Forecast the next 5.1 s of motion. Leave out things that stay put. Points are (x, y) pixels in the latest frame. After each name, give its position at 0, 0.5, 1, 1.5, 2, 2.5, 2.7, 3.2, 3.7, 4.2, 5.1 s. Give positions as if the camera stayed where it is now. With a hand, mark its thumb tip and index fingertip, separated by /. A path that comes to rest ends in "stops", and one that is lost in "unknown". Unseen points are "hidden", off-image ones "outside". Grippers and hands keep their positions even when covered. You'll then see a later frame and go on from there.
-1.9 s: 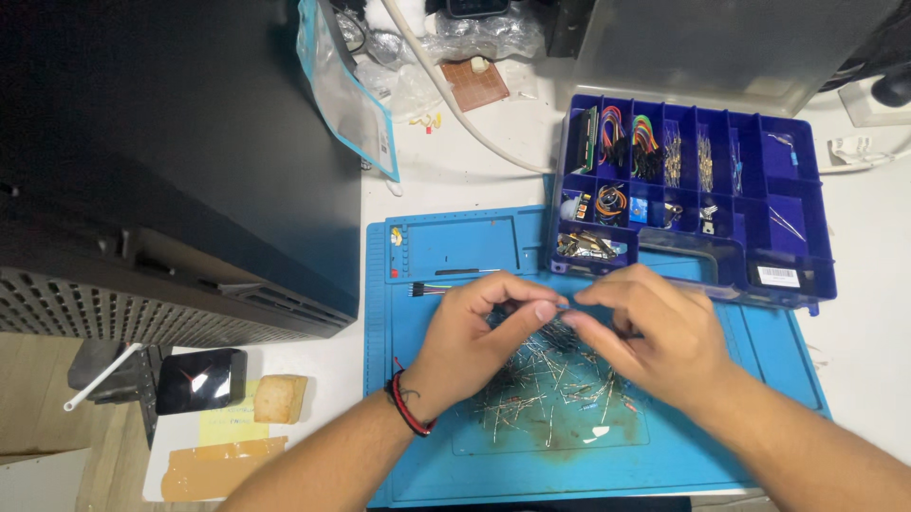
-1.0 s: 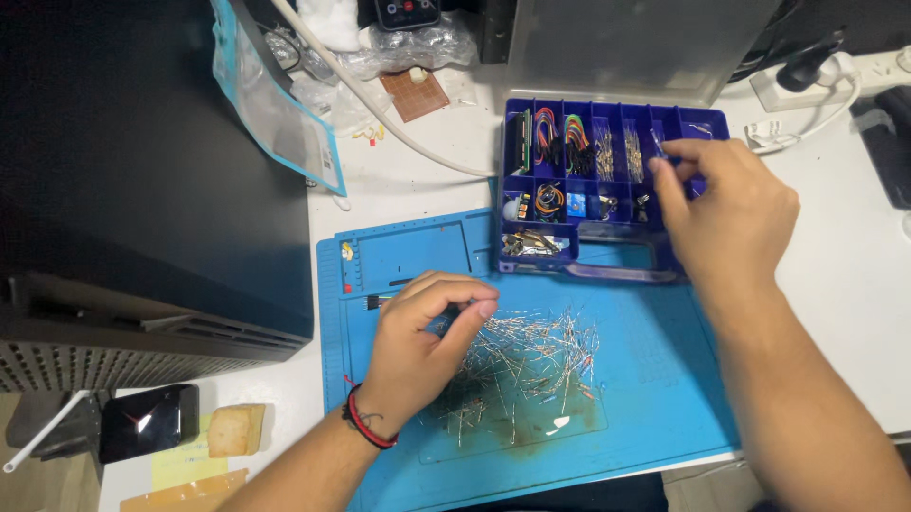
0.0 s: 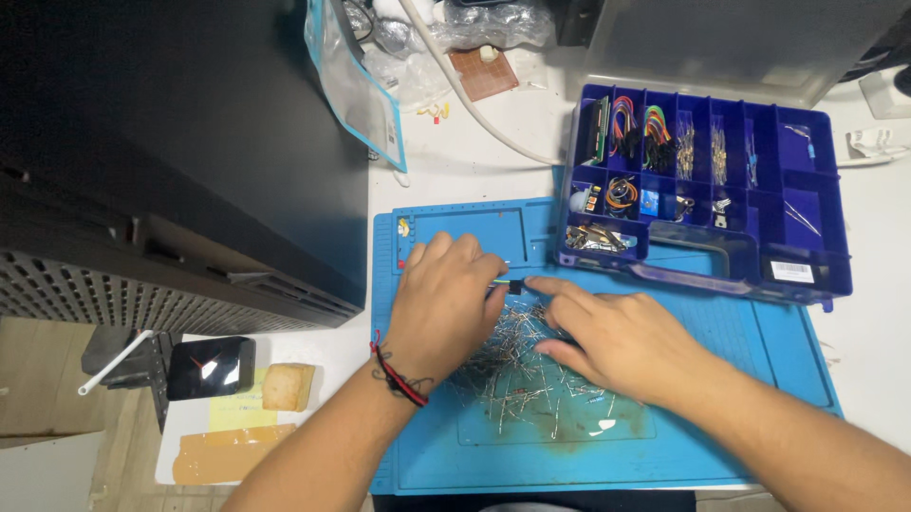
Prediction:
small resistor with wire leads: hidden hidden hidden hidden hidden hidden (557, 313) (566, 299) (563, 306) (565, 308) (578, 314)
left hand: (497, 287)/(499, 276) (490, 275)/(486, 277) (505, 307)/(504, 314) (498, 288)/(499, 294) (510, 288)/(501, 296) (537, 324)/(529, 314) (540, 325)/(538, 316) (547, 301)/(558, 298) (552, 308)/(557, 301) (546, 307)/(550, 308) (570, 324)/(574, 311)
right hand: (541, 349)/(565, 332) (556, 313)/(551, 306) (555, 317)/(562, 316) (556, 309)/(550, 307) (554, 310)/(569, 318) (564, 318)/(586, 324) (569, 314)/(583, 318) (581, 306)/(583, 301) (573, 307)/(570, 305) (582, 299)/(575, 305) (580, 316)/(572, 278)

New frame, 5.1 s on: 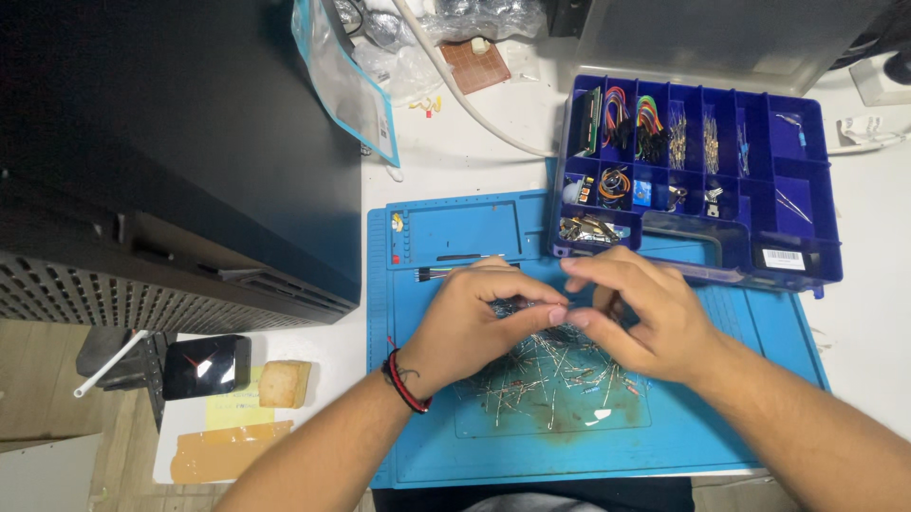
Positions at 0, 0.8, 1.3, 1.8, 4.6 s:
piece of toasted bread: (283, 384) (283, 384) (283, 384) (283, 384) outside
left hand: (562, 316)/(566, 302) (517, 254)/(532, 251) (488, 249)/(499, 258) (273, 417)/(203, 381) outside
right hand: (572, 308)/(563, 270) (642, 219)/(694, 151) (743, 145)/(811, 76) (666, 236)/(725, 299) (627, 261)/(678, 299)

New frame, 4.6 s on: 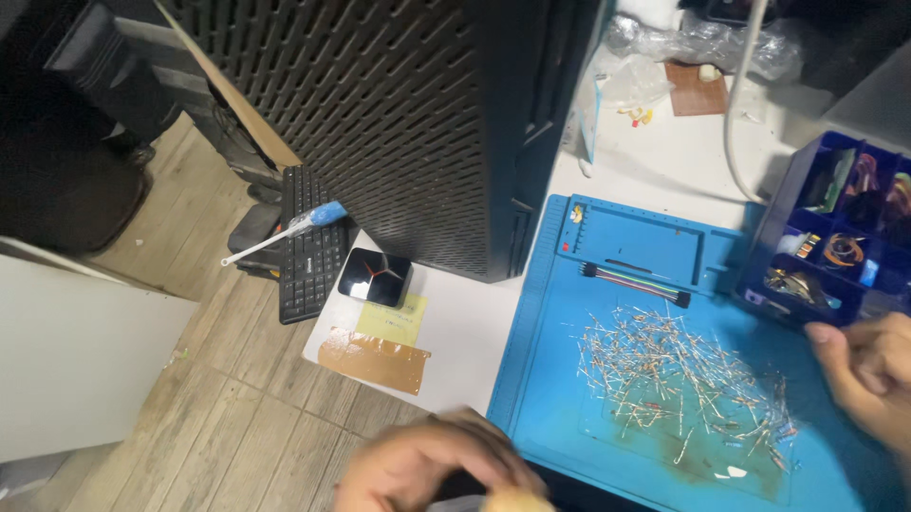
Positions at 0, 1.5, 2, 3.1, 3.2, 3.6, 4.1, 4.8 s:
piece of toasted bread: (515, 502) (470, 312) stops
left hand: outside/(496, 478) (610, 374)/(651, 360) (655, 344)/(657, 354) (751, 339)/(756, 339) (746, 334)/(753, 337) (749, 338)/(768, 323) (763, 348)/(769, 344) (765, 349)/(782, 346)
right hand: (820, 329)/(875, 389) (775, 373)/(798, 359) (764, 374)/(818, 390) (754, 348)/(751, 339) (758, 346)/(749, 341) (788, 339)/(775, 335) (779, 348)/(774, 347) (787, 347)/(777, 351)

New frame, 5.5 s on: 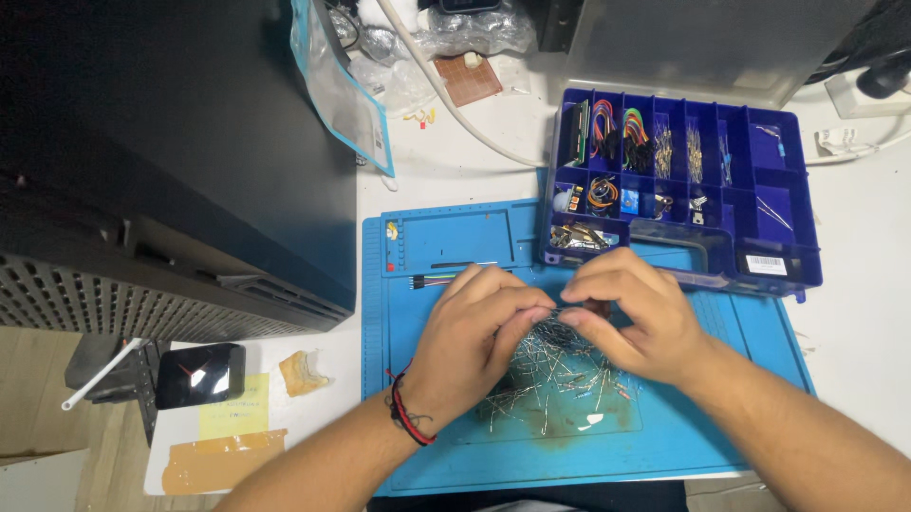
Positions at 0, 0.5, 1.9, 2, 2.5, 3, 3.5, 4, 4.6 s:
small resistor with wire leads: (559, 309) (563, 298) (559, 312) (551, 309) (553, 308) (558, 313) (568, 322) (568, 327) (565, 330)
left hand: (542, 308)/(552, 306) (489, 281)/(523, 239) (544, 310)/(543, 308) (548, 313)/(539, 307) (544, 312)/(549, 302) (548, 314)/(549, 310) (560, 337)/(566, 320) (553, 324)/(564, 319) (555, 326)/(563, 324)
right hand: (564, 306)/(563, 296) (582, 295)/(580, 299) (561, 320)/(567, 298) (554, 320)/(556, 301) (557, 308)/(559, 303) (558, 311)/(563, 312) (564, 319)/(574, 319) (557, 328)/(566, 328) (559, 334)/(567, 332)

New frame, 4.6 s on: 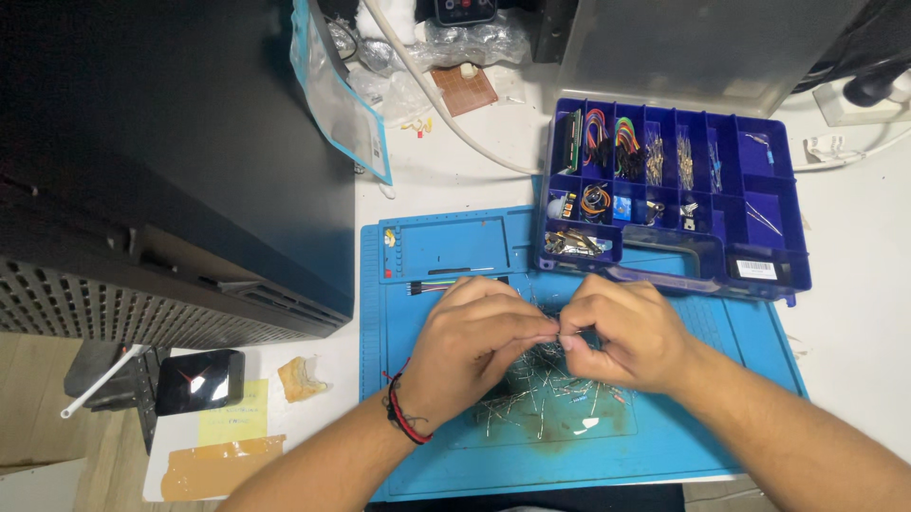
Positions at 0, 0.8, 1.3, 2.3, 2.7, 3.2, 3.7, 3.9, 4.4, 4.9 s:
small resistor with wire leads: (559, 334) (554, 323) (550, 318) (550, 326) (554, 312) (710, 152) hidden hidden hidden hidden
left hand: (549, 330)/(557, 328) (543, 323)/(553, 318) (538, 320)/(543, 316) (541, 329)/(543, 326) (533, 315)/(537, 305) (537, 314)/(528, 294) (520, 293)/(488, 320) (446, 288)/(507, 249) (459, 306)/(500, 249) (523, 319)/(533, 286)
right hand: (554, 338)/(562, 336) (556, 316)/(559, 318) (558, 315)/(557, 315) (554, 321)/(557, 328) (573, 304)/(569, 312) (720, 158)/(728, 160) (650, 209)/(652, 185) (573, 295)/(567, 273) (541, 322)/(522, 298) (540, 308)/(554, 313)

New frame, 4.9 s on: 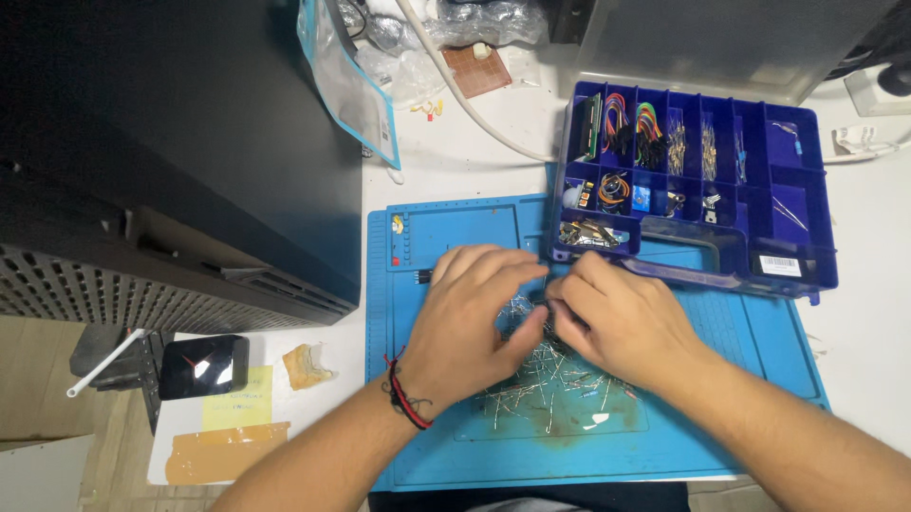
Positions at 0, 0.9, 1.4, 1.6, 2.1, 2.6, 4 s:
left hand: (538, 312)/(549, 278) (556, 307)/(561, 303) (565, 323)/(567, 314) (553, 310)/(557, 307) (551, 307)/(555, 304) (544, 304)/(554, 300) (552, 310)/(563, 305)
right hand: (554, 301)/(569, 306) (567, 304)/(566, 302) (573, 307)/(574, 306) (573, 302)/(574, 298) (584, 293)/(578, 298) (573, 294)/(569, 300) (570, 305)/(562, 301)

